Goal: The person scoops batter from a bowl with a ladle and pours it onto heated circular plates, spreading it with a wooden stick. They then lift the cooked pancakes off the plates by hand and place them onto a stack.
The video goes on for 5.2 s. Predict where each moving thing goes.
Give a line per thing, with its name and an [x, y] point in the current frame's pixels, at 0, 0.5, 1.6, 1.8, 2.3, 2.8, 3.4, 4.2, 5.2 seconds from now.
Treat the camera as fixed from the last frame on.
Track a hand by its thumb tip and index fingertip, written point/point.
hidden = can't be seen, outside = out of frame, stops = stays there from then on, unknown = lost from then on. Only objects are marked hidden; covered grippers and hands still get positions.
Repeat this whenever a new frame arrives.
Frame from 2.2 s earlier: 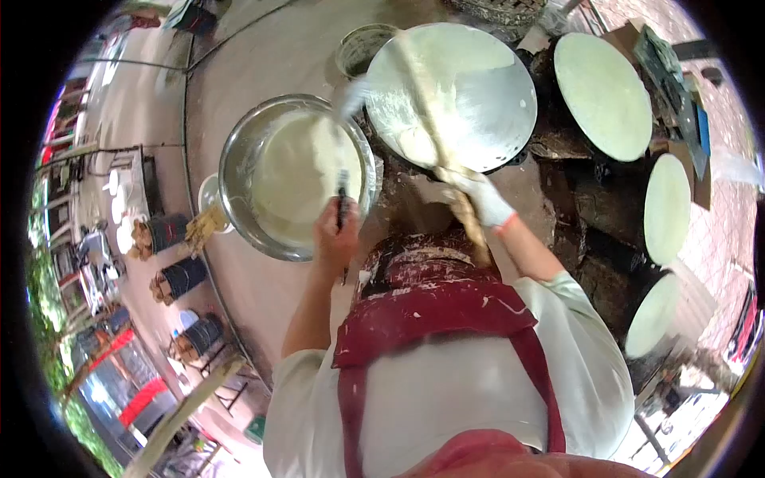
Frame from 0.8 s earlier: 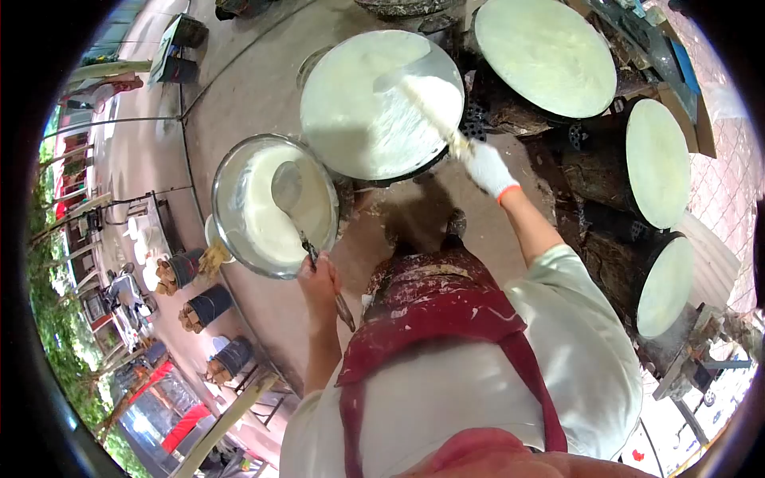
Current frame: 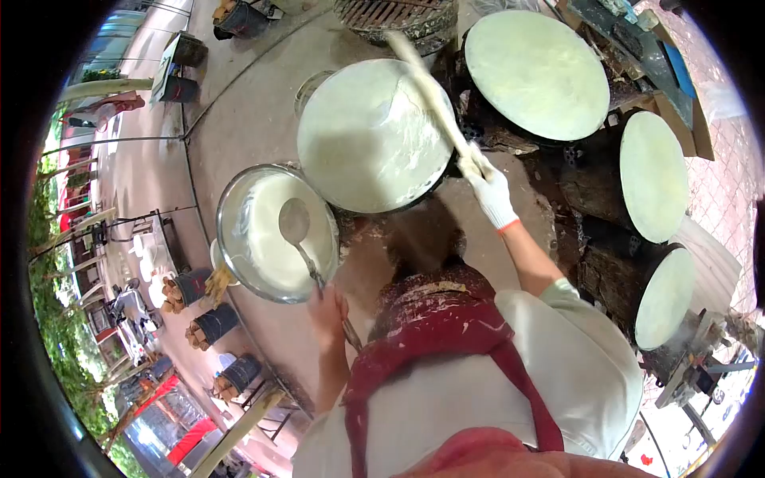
metal ladle: [313, 270] [327, 147] [317, 217] [288, 242] [287, 270] [299, 261] [270, 360] [279, 346] [517, 470]
wooden spreading stick: [449, 125] [444, 161] [430, 176] [395, 206] [350, 273] [361, 301] [331, 369] [405, 389] [516, 445]
left hand: [330, 283]/[331, 290] [338, 152]/[338, 163] [311, 227]/[308, 234] [284, 254]/[289, 254] [285, 280]/[286, 283] [299, 267]/[296, 275] [266, 355]/[267, 360] [272, 344]/[276, 353] [515, 469]/[509, 471]
right hand: [466, 165]/[471, 148] [472, 186]/[467, 186] [445, 208]/[441, 205] [436, 228]/[435, 217] [381, 312]/[384, 299] [367, 339]/[377, 326] [347, 397]/[352, 385] [382, 407]/[395, 400] [486, 451]/[493, 452]

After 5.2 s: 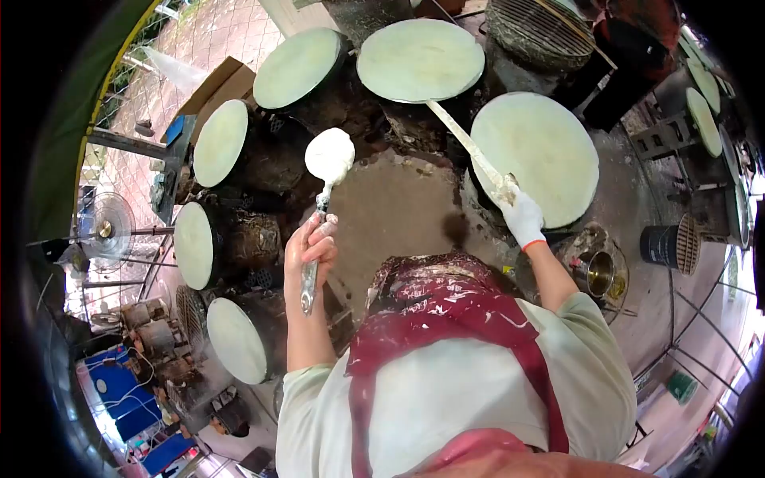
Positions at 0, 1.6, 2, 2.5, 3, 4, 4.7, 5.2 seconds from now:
metal ladle: [322, 208] [301, 18] outside [406, 4] [391, 28] [330, 31] [318, 56] [314, 65]
wooden spreading stick: [476, 155] hidden [597, 22] [562, 34] [453, 71] [459, 53] [431, 50] [439, 36]
thin round pancake: [421, 60] outside [544, 0] [540, 29] stops
left hand: [311, 216]/[327, 220] [290, 23]/[303, 24] outside [404, 5]/[409, 15] [389, 37]/[386, 33] [335, 39]/[333, 43] [323, 64]/[321, 69] [320, 72]/[318, 77]
right hand: [500, 199]/[509, 184] outside [582, 15]/[587, 20] [546, 36]/[558, 42] [443, 87]/[455, 85] [453, 63]/[455, 64] [454, 58]/[454, 59] [456, 50]/[457, 50]

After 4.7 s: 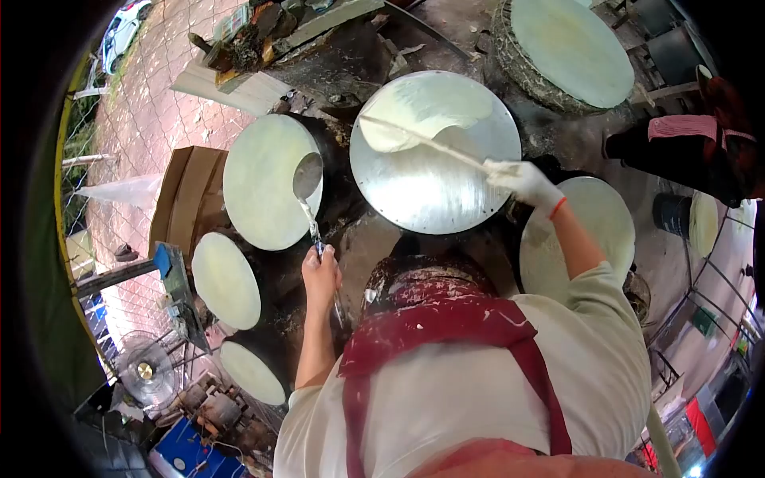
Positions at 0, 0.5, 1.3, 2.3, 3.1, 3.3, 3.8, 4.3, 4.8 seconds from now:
metal ladle: [314, 232] [312, 235] [369, 253] [276, 271] [347, 275] [350, 265] [345, 271] [374, 219] [419, 169]
wooden spreading stick: [457, 155] [461, 126] [470, 211] [407, 242] [461, 219] [492, 185] [458, 142] [515, 198] [469, 219]
left hand: [330, 245]/[333, 256] [326, 244]/[329, 254] [360, 276]/[355, 272] [288, 283]/[289, 289] [361, 288]/[365, 294] [364, 282]/[368, 287] [360, 284]/[362, 291] [386, 226]/[389, 234] [425, 178]/[423, 185]
right hand: [495, 175]/[489, 163] [495, 159]/[489, 145] [501, 229]/[493, 221] [406, 250]/[417, 253] [481, 247]/[492, 238] [503, 214]/[523, 201] [485, 182]/[491, 158] [518, 220]/[510, 216] [472, 251]/[468, 242]

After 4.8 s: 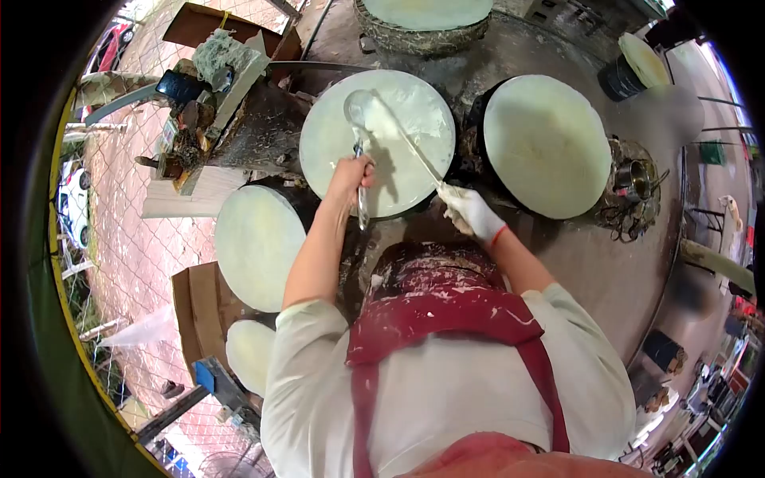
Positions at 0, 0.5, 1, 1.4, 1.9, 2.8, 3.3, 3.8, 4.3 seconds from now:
metal ladle: [359, 151] [344, 193] [289, 189] [297, 185] [470, 234] [463, 227] [389, 167] [315, 135] [296, 132]
wooden spreading stick: [428, 167] [447, 190] [401, 186] [444, 209] [613, 255] [599, 107] [622, 34] outside [386, 16]
thin round pancake: [546, 146] [546, 146] [546, 146] [546, 146] [546, 146] [550, 147] [580, 97] outside outside
left hand: [369, 155]/[371, 162] [351, 191]/[357, 197] [284, 202]/[296, 203] [310, 202]/[320, 213] [455, 240]/[473, 251] [447, 244]/[472, 244] [380, 179]/[401, 187] [315, 144]/[332, 151] [297, 142]/[313, 146]
right hand: [447, 191]/[441, 189] [454, 210]/[451, 201] [420, 210]/[416, 206] [461, 245]/[465, 232] [602, 285]/[615, 280] [605, 149]/[612, 130] [614, 55]/[609, 35] outside [406, 14]/[398, 5]

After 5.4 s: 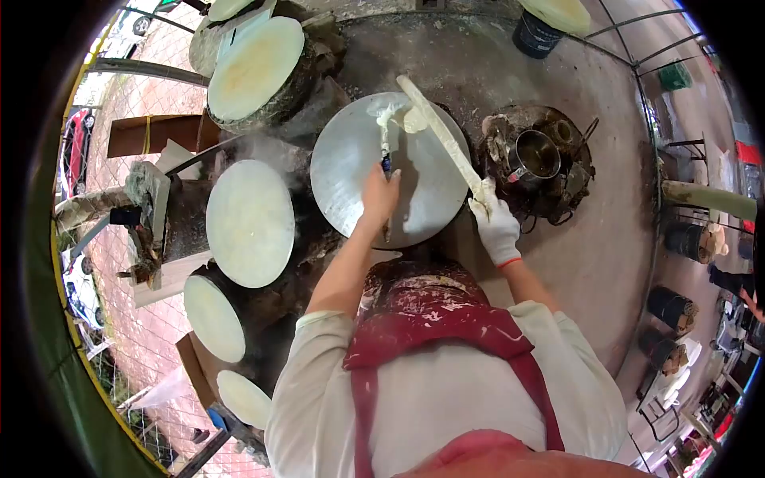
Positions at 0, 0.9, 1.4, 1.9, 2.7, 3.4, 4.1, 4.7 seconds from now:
metal ladle: [386, 161] [282, 244] [282, 268] [311, 286] [318, 269] [396, 287] [311, 360] [352, 354]
wooden spreading stick: [460, 161] [416, 169] [410, 164] [401, 176] [409, 181] [457, 201] [423, 238] [427, 250]
left hand: [397, 170]/[385, 165] [296, 257]/[298, 260] [297, 277]/[299, 284] [326, 291]/[329, 296] [334, 277]/[332, 281] [397, 312]/[391, 312] [329, 366]/[330, 369] [370, 355]/[373, 359]
right hand: [477, 205]/[490, 186] [422, 197]/[427, 188] [428, 197]/[427, 190] [437, 190]/[431, 185] [448, 171]/[438, 168] [485, 219]/[474, 211] [416, 252]/[422, 255] [446, 252]/[457, 252]

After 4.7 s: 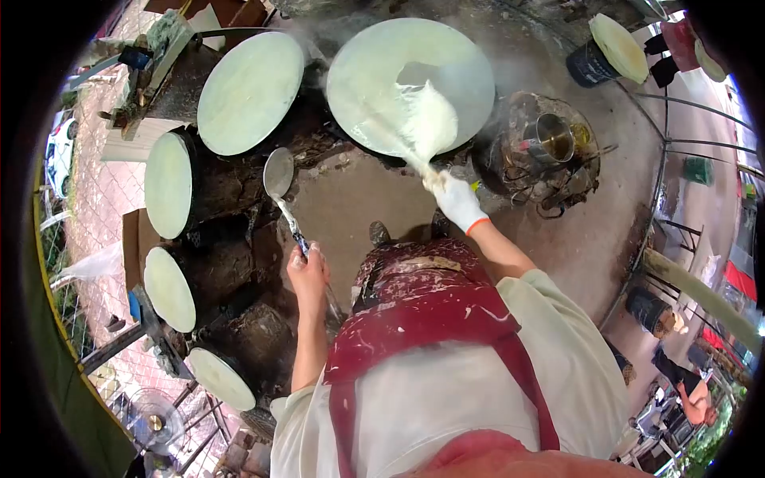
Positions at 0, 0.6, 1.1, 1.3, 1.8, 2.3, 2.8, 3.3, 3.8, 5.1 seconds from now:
metal ladle: [296, 234] [332, 240] [334, 237] [329, 241] [331, 202] [336, 196] [362, 112] [388, 133] [328, 159] [251, 415]
wooden spreading stick: [418, 164] [481, 114] [482, 79] [473, 44] [479, 129] [499, 112] [473, 126] [450, 142] [466, 137] [201, 360]
left hand: [315, 243]/[316, 250] [352, 246]/[355, 251] [353, 245]/[355, 249] [350, 250]/[353, 253] [352, 216]/[353, 223] [357, 209]/[358, 217] [376, 114]/[378, 120] [400, 133]/[402, 136] [329, 177]/[342, 181] [253, 416]/[251, 408]
right hand: [438, 171]/[447, 180] [498, 139]/[508, 146] [502, 104]/[508, 91] [481, 58]/[488, 45] [496, 160]/[492, 149] [507, 144]/[503, 136] [503, 152]/[498, 141] [462, 177]/[460, 168] [473, 165]/[475, 151] [195, 346]/[195, 346]

